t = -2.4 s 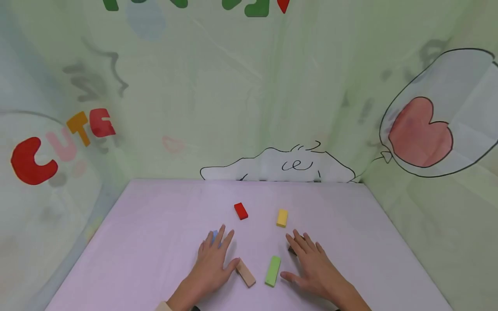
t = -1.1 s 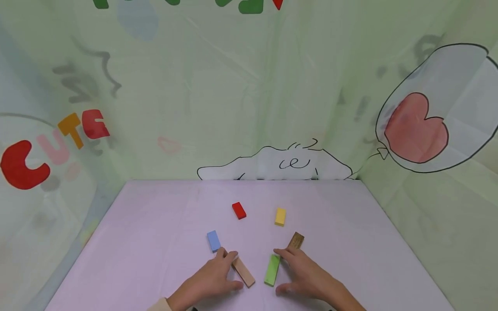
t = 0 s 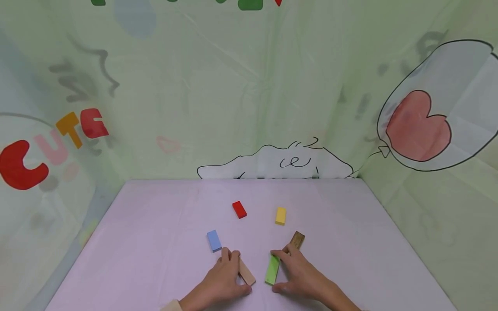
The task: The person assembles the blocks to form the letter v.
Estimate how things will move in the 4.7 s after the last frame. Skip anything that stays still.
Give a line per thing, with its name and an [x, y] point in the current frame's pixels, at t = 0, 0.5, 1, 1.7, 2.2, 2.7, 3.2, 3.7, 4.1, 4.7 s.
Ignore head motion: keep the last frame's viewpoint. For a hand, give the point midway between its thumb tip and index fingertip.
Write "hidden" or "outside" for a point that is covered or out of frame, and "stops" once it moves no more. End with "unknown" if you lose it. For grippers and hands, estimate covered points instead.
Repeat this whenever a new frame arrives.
light tan wooden block: [246, 272] [246, 272] [243, 270] [239, 264] [245, 260] [249, 258] [251, 259] stops
green block: [272, 270] [271, 270] [274, 268] [277, 264] [275, 262] [271, 260] stops
left hand: [257, 271] [257, 271] [255, 268] [254, 265] [259, 261] [263, 258] [265, 259] stops
right hand: [283, 271] [283, 272] [284, 270] [287, 265] [285, 262] [281, 260] stops

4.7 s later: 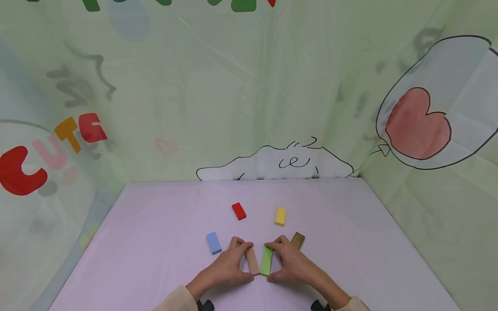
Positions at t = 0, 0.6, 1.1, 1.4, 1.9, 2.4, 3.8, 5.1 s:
yellow block: [280, 216] [280, 216] [280, 216] [280, 216] [280, 216] [280, 216] [281, 215] [276, 229]
right hand: [277, 262] [278, 262] [281, 253] [287, 229] [292, 216] [293, 217] [293, 217] [288, 230]

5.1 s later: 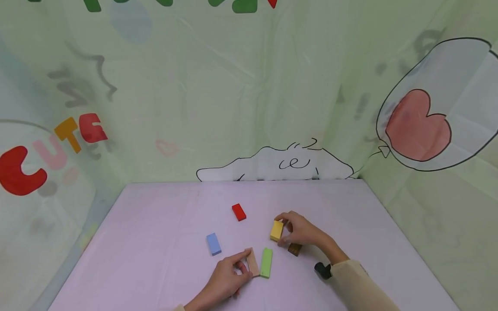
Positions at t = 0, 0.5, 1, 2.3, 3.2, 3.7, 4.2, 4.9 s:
yellow block: [276, 230] [273, 236] [272, 238] stops
right hand: [288, 231] [284, 237] [283, 240] [281, 241] [282, 242] [281, 241] [290, 235] [305, 244]

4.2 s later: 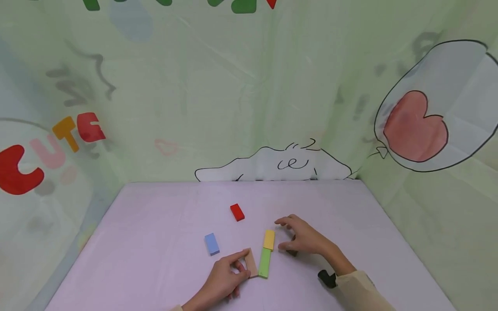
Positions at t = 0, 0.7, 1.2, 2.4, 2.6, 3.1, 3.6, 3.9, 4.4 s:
dark brown wooden block: [292, 252] [292, 252] [295, 245] [295, 245] [295, 245] [292, 241] [288, 232] [286, 230] [281, 224]
right hand: [288, 235] [303, 244] [306, 247] [305, 246] [305, 247] [303, 244] [298, 235] [297, 233] [292, 227]

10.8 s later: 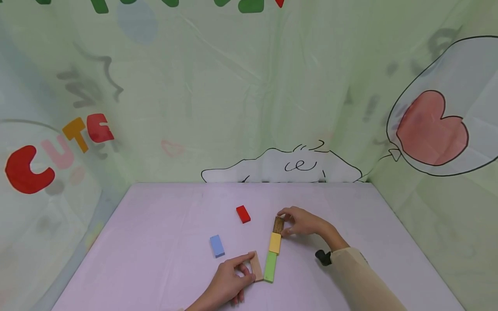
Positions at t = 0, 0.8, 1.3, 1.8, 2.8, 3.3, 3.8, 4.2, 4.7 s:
left hand: [269, 265] [268, 265] [269, 266] [269, 265] [265, 261] [255, 235] [253, 217] stops
right hand: [290, 225] [285, 240] [284, 248] stops

